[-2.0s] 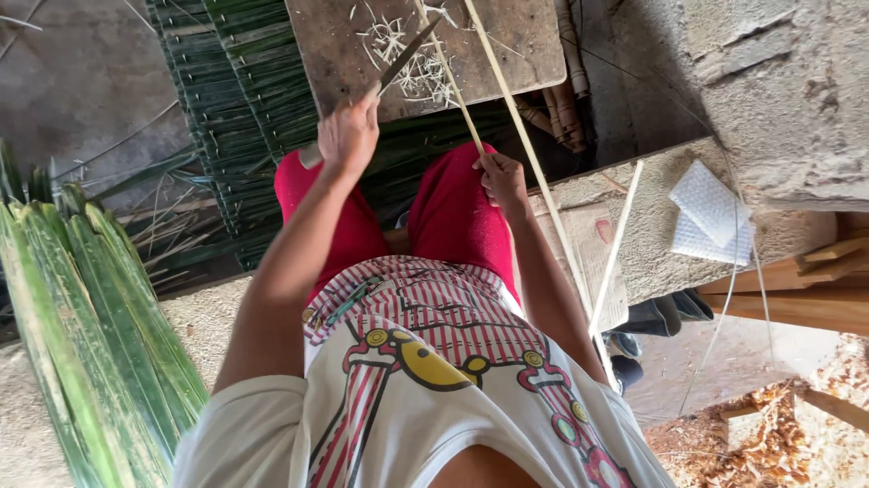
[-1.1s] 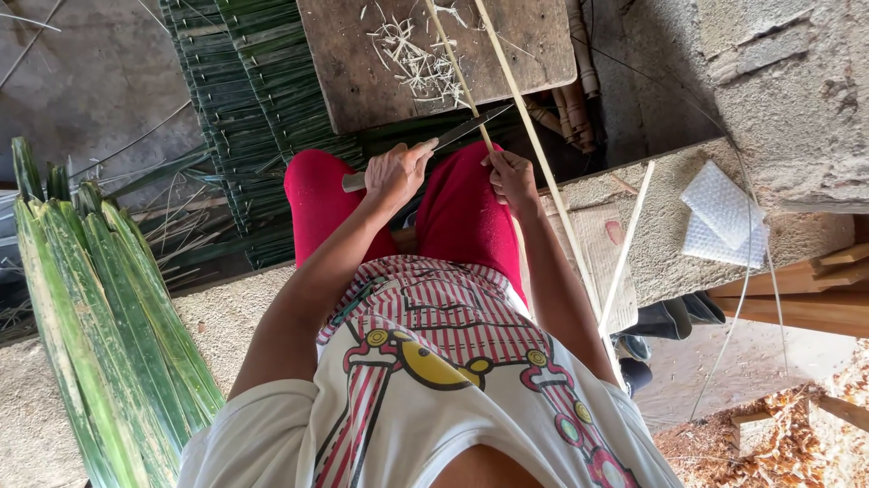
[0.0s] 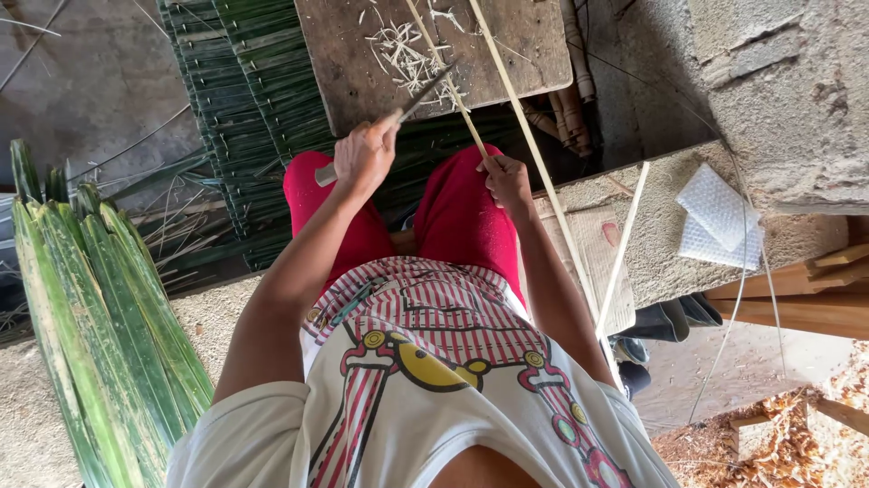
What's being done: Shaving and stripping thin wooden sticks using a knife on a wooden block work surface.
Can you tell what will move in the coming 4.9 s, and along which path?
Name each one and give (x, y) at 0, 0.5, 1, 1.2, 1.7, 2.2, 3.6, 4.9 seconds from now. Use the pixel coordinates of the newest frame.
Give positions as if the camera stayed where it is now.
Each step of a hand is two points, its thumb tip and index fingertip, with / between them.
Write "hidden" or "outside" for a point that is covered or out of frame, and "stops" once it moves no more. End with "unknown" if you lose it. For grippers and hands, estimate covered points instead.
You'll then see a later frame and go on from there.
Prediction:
long knife with pale handle: (394, 122) (417, 145) (432, 158) (407, 134) (432, 161) (435, 150) (402, 103) (441, 151)
left hand: (394, 129)/(400, 114) (417, 152)/(425, 141) (427, 166)/(434, 155) (414, 140)/(419, 132) (429, 169)/(436, 164) (432, 156)/(440, 146) (401, 114)/(405, 104) (449, 152)/(435, 178)
right hand: (488, 159)/(480, 169) (489, 157)/(481, 170) (490, 157)/(480, 167) (487, 158)/(478, 169) (490, 159)/(481, 170) (492, 155)/(484, 165) (494, 158)/(486, 169) (492, 186)/(484, 189)

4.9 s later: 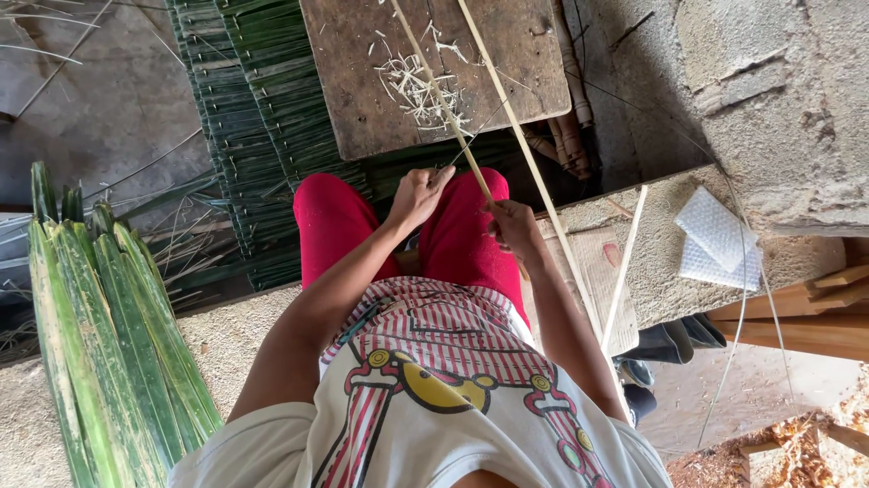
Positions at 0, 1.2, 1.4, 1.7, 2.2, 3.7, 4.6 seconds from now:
long knife with pale handle: (443, 171) (417, 171) (417, 169) (420, 169) (414, 159) (420, 159) (427, 157)
left hand: (451, 171)/(437, 196) (416, 179)/(419, 167) (417, 177)/(420, 163) (420, 177)/(424, 164) (412, 163)/(417, 154) (417, 168)/(422, 161) (424, 163)/(431, 158)
right hand: (493, 204)/(485, 207) (484, 183)/(476, 189) stops

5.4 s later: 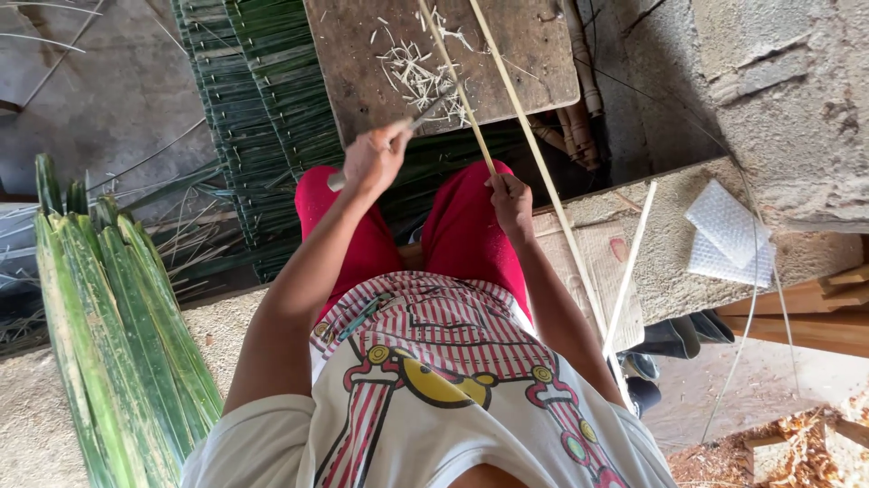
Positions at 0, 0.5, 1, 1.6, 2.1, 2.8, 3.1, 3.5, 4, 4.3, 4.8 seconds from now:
long knife with pale handle: (406, 129) (414, 136) (436, 131) (391, 164) (416, 158) (429, 160) (396, 113) (426, 152) (429, 144) (403, 109) (418, 137)
left hand: (414, 134)/(415, 128) (413, 141)/(419, 137) (434, 140)/(441, 130) (386, 175)/(390, 163) (413, 168)/(419, 159) (427, 167)/(429, 161) (397, 122)/(401, 112) (424, 158)/(428, 153) (425, 152)/(431, 142) (405, 119)/(408, 113) (424, 143)/(425, 139)

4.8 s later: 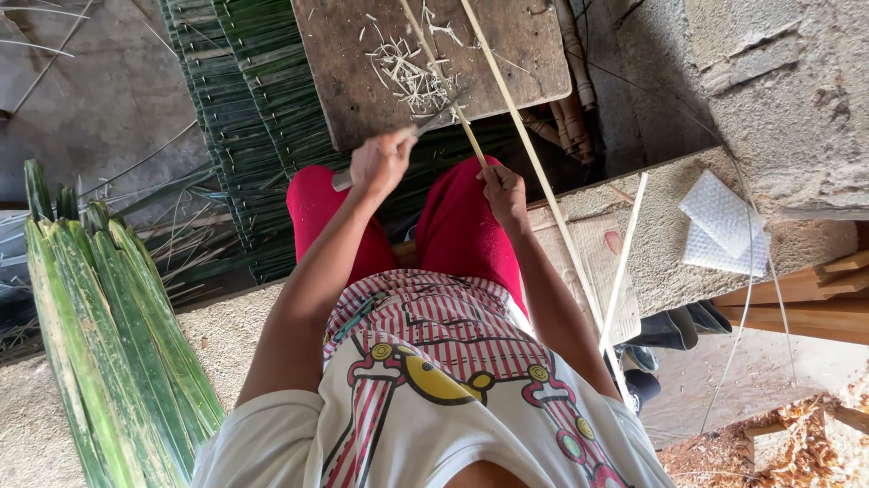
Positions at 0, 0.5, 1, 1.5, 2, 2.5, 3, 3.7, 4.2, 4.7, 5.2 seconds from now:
long knife with pale handle: (410, 134) (427, 159) (414, 143) (430, 157) (422, 133) (423, 146) (424, 152) (434, 163) (440, 168) (400, 116) (393, 132)
thin pale wooden stick: (445, 85) (449, 91) (451, 94) (448, 93) (450, 91) (445, 90) (461, 118) (461, 109) (457, 108) (444, 101) (447, 103)
left hand: (416, 141)/(417, 136) (426, 164)/(431, 158) (412, 149)/(417, 141) (429, 164)/(432, 159) (423, 140)/(429, 134) (434, 153)/(436, 149) (422, 147)/(428, 151) (434, 168)/(434, 162) (438, 177)/(442, 166) (404, 128)/(404, 118) (396, 143)/(397, 131)
right hand: (487, 170)/(478, 179) (484, 170)/(474, 178) (484, 170)/(475, 178) (483, 167)/(475, 178) (486, 170)/(477, 180) (486, 169)/(476, 179) (487, 182)/(477, 166) (492, 180)/(482, 160) (491, 179)/(477, 170) (479, 178)/(466, 174) (484, 179)/(471, 174)

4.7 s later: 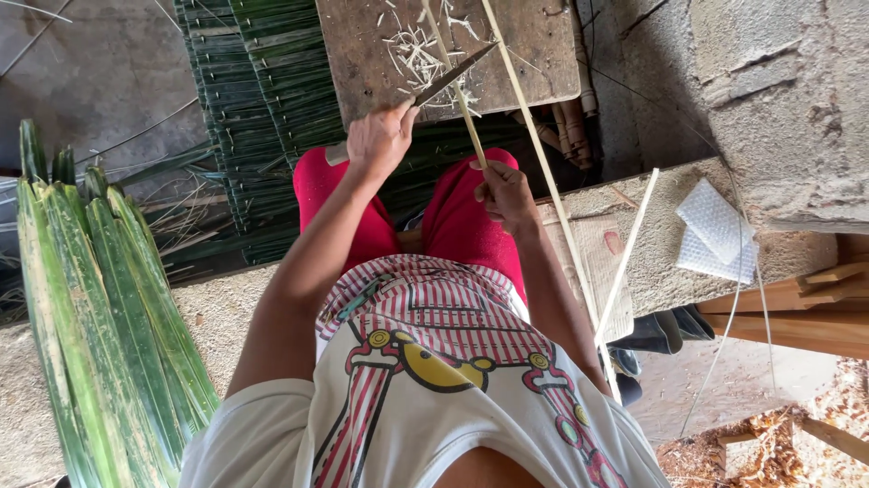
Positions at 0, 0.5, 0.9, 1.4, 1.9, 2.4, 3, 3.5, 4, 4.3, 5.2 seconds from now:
long knife with pale handle: (413, 102) (405, 117) (373, 145) (415, 123) (398, 106) (427, 131) (412, 139) (411, 143) (449, 109) (453, 78) (484, 126)
thin pale wooden stick: (458, 89) (460, 92) (472, 86) (471, 98) (484, 124) (510, 171) (507, 172) (474, 91) (506, 146) (498, 175) (498, 195)
left hand: (415, 114)/(416, 104) (407, 128)/(409, 116) (381, 155)/(378, 141) (434, 122)/(435, 107) (402, 103)/(400, 117) (451, 133)/(447, 149) (422, 142)/(427, 153) (413, 151)/(417, 161) (445, 102)/(454, 125) (450, 79)/(465, 78) (482, 140)/(491, 138)
right hand: (487, 170)/(474, 165) (492, 171)/(479, 165) (507, 166)/(495, 162) (515, 195)/(503, 198) (533, 249)/(525, 252) (574, 323)/(571, 323) (582, 283)/(576, 293) (500, 155)/(500, 158) (531, 223)/(527, 225) (541, 289)/(535, 282) (567, 298)/(566, 291)

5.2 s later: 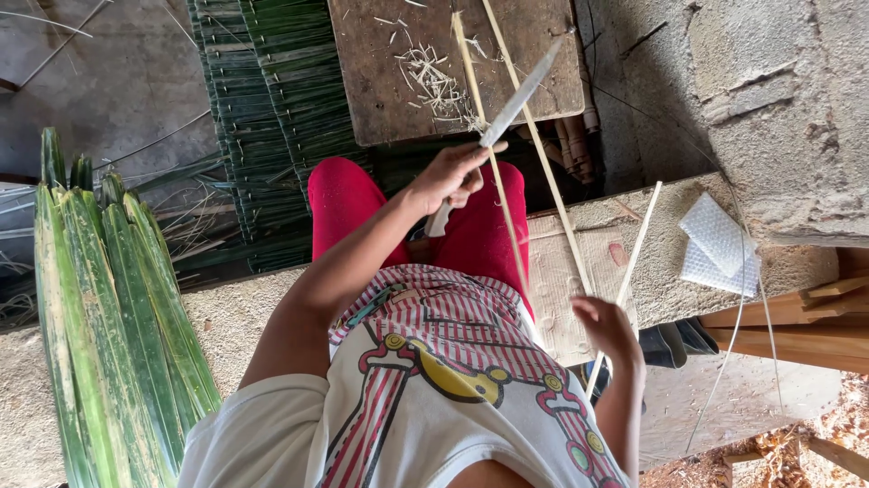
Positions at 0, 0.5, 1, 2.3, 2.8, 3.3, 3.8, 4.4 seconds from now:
long knife with pale handle: (492, 136) (505, 166) (493, 129) (519, 118) (523, 100) (516, 103) (507, 106) (477, 115)
thin pale wooden stick: (505, 203) (509, 219) (515, 230) (537, 225) (532, 217) (532, 222) (524, 221) (509, 230)
bamboo strip, green on one side and pale on the other: (629, 271) (629, 271) (616, 332) (568, 180) (570, 247) (570, 273) (569, 273) (573, 202)
left hand: (490, 149)/(498, 147) (496, 182)/(504, 176) (486, 149)/(492, 142) (539, 143)/(527, 138) (544, 129)/(525, 140) (531, 131)/(520, 143) (529, 127)/(515, 138) (493, 140)/(498, 144)
right hand: (573, 307)/(572, 300) (521, 196)/(506, 188) (579, 234)/(595, 219) (553, 178)/(559, 181) (582, 253)/(606, 228) (595, 346)/(596, 339) (585, 338)/(592, 335) (561, 207)/(569, 203)

